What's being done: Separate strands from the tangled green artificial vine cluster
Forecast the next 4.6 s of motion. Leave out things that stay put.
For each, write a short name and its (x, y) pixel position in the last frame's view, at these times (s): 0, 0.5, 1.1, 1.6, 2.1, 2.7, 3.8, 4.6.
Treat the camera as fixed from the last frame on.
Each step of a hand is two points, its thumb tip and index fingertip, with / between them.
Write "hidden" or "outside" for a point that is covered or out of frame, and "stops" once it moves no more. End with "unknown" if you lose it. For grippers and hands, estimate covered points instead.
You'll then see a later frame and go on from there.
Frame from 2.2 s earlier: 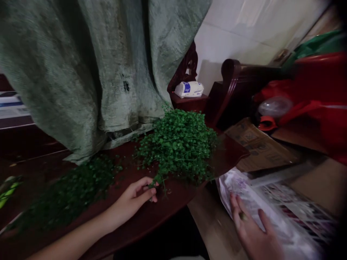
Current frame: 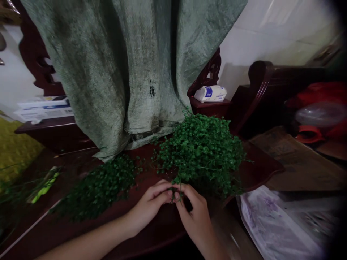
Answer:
left hand: (178, 193)/(181, 196) (175, 188)/(177, 193) (172, 192)/(175, 197) (177, 196)/(174, 203) (174, 199)/(175, 205) (170, 196)/(172, 203) unknown
right hand: (179, 195)/(172, 190) (179, 190)/(172, 189) (178, 193)/(171, 195) (179, 193)/(175, 197) (178, 205)/(175, 205) (184, 192)/(190, 206) (189, 190)/(181, 184) (182, 195)/(174, 188)

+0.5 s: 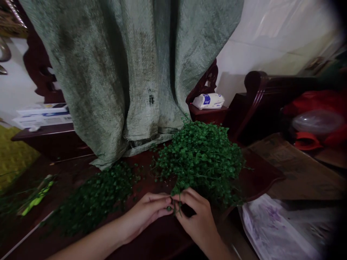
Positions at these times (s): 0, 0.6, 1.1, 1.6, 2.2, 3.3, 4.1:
green artificial vine strand: (174, 199) (172, 201) (170, 199) (169, 202) (174, 207) (171, 197) (169, 197)
left hand: (173, 199)/(176, 204) (170, 203)/(173, 208) (175, 208)/(172, 215) (173, 211)/(173, 218) (168, 207)/(171, 214) unknown
right hand: (177, 201)/(170, 200) (177, 204)/(169, 206) (178, 204)/(173, 209) (176, 217)/(174, 217) (183, 203)/(189, 218) (187, 200)/(179, 195) (180, 206)/(172, 199)

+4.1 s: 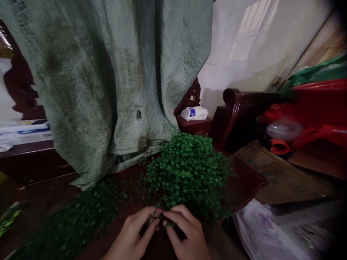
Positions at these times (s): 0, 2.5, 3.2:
left hand: (156, 222)/(162, 219) (45, 213)/(58, 204) (142, 257)/(143, 238)
right hand: (170, 223)/(161, 216) (172, 221)/(169, 219) (173, 223)/(169, 224)

